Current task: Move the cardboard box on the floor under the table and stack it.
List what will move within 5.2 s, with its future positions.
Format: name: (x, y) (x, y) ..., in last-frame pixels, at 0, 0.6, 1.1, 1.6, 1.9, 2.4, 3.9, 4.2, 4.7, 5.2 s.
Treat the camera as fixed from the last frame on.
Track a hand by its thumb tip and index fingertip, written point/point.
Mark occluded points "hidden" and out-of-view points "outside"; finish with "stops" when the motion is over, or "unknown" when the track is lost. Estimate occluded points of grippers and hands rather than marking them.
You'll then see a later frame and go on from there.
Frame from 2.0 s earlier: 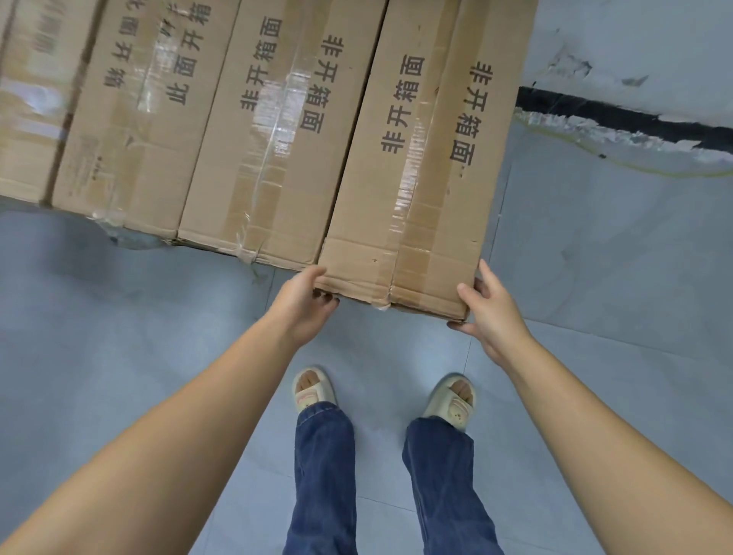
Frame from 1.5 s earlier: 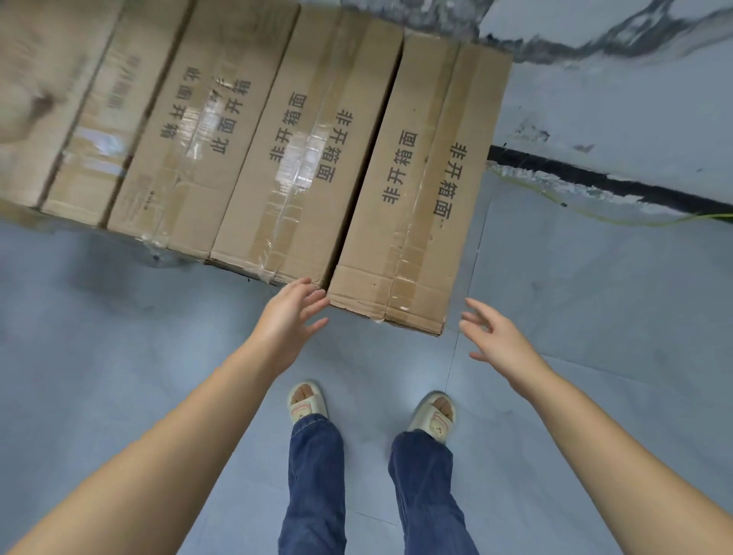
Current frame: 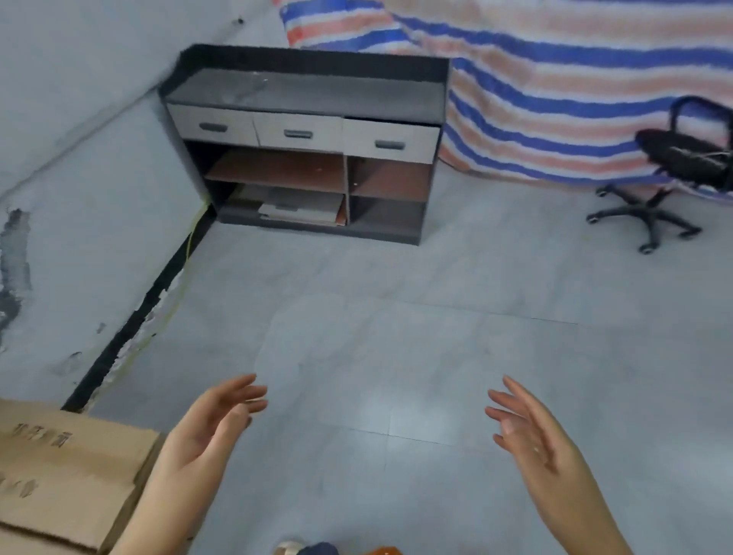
left hand: (244, 400)/(257, 379) outside outside outside outside outside outside outside outside outside
right hand: (518, 439)/(502, 379) outside outside outside outside outside outside outside outside outside

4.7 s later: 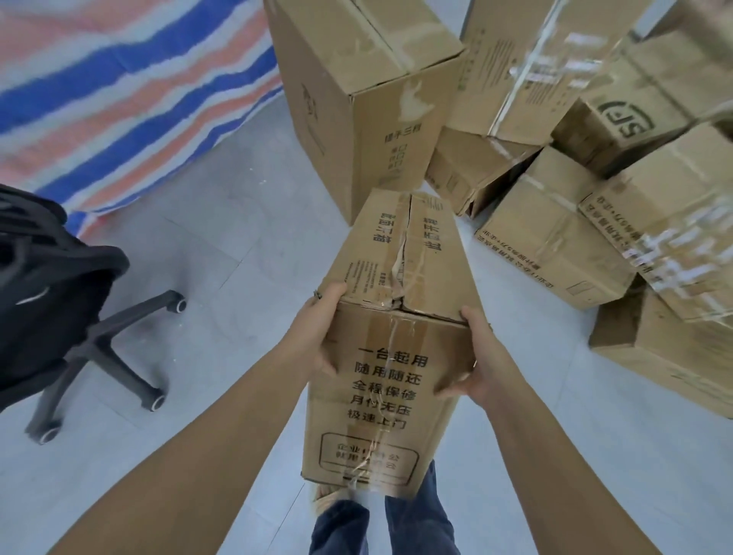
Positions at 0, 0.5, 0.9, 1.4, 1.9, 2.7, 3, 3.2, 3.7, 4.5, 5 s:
narrow cardboard box with split top seam: (392, 320) (385, 380) (401, 491) outside hidden hidden hidden hidden hidden hidden hidden
left hand: (348, 282)/(342, 295) (286, 454)/(285, 438) outside unknown
right hand: (460, 313)/(461, 322) (503, 449)/(486, 436) outside unknown

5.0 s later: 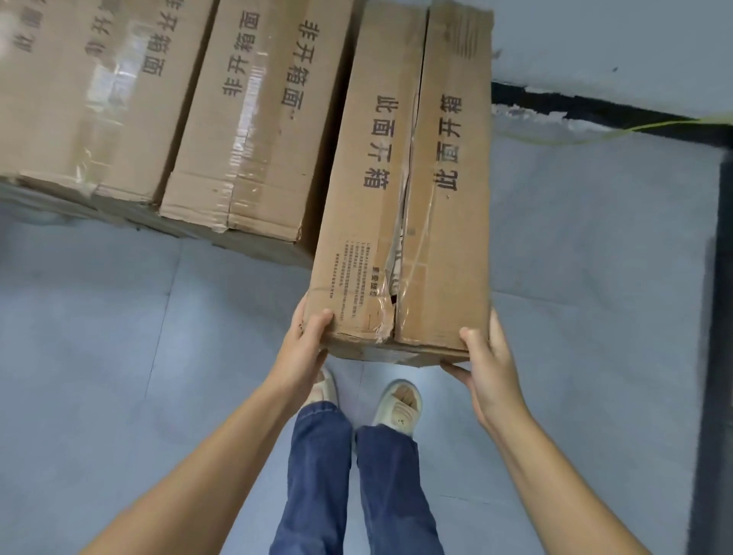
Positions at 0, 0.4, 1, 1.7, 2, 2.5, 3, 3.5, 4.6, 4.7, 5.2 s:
narrow cardboard box with split top seam: (407, 183) (404, 144) (399, 140) stops
left hand: (325, 312)/(327, 292) (310, 252)/(325, 256) (280, 243)/(284, 237) unknown
right hand: (462, 331)/(468, 295) (436, 275)/(443, 241) (442, 261)/(454, 234) unknown

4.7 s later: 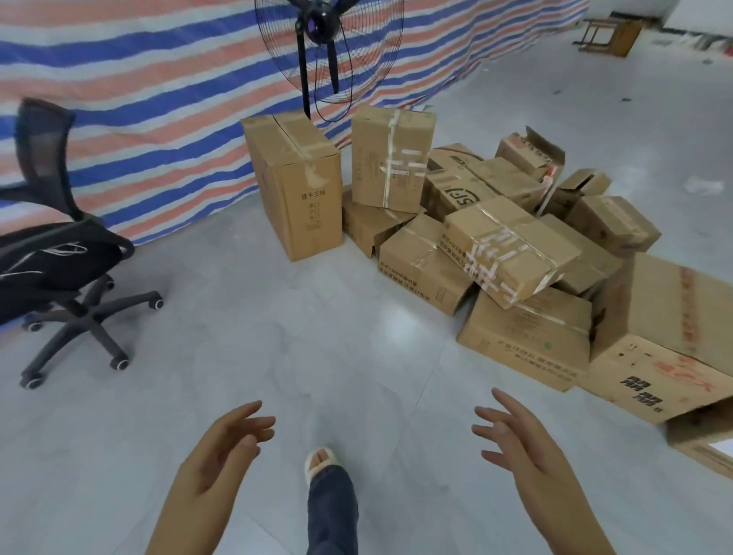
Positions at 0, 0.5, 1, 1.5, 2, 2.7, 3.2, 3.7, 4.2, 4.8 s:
large wide cardboard box with tape marks: (294, 183) (294, 183) (294, 183) (294, 183) (294, 183) (291, 178) (269, 186) (252, 238) (203, 326) (21, 447)
left hand: (246, 442)/(267, 414) (247, 219)/(258, 201) (273, 151)/(277, 136) (264, 107)/(267, 102) (262, 132)/(263, 133) (271, 146)/(269, 155) (253, 117)/(253, 124) (240, 161)/(245, 162) (223, 246)/(231, 251) (53, 336)/(65, 352)
right hand: (495, 419)/(490, 390) (398, 198)/(403, 203) (383, 117)/(389, 132) (358, 102)/(360, 103) (336, 122)/(336, 124) (330, 137)/(331, 144) (311, 111)/(310, 118) (287, 141)/(286, 150) (223, 188)/(221, 200) outside

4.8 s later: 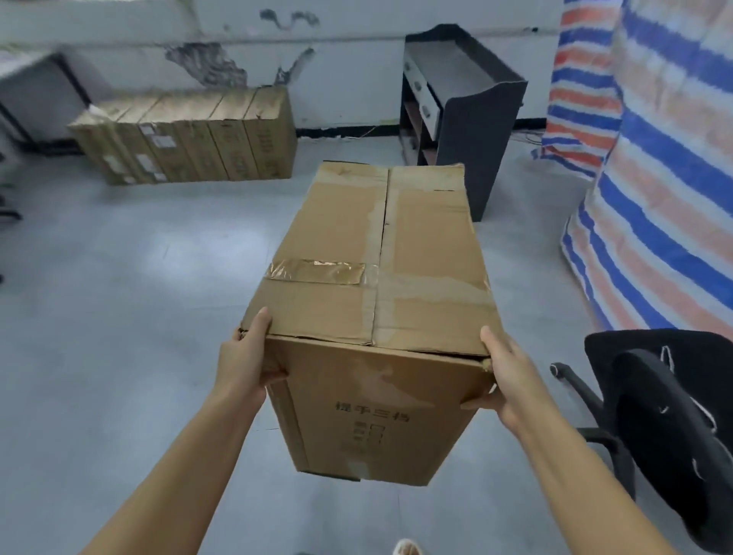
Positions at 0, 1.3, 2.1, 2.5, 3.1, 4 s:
large wide cardboard box with tape marks: (376, 315) (323, 114) (304, 59) (308, 45) (302, 52) (302, 77)
left hand: (269, 309)/(269, 315) (272, 85)/(273, 92) (266, 38)/(266, 44) (276, 31)/(277, 32) (276, 50)/(276, 56) (278, 86)/(276, 93)
right hand: (484, 328)/(474, 326) (363, 84)/(361, 90) (333, 41)/(333, 46) (335, 30)/(335, 34) (325, 45)/(324, 48) (322, 86)/(324, 88)

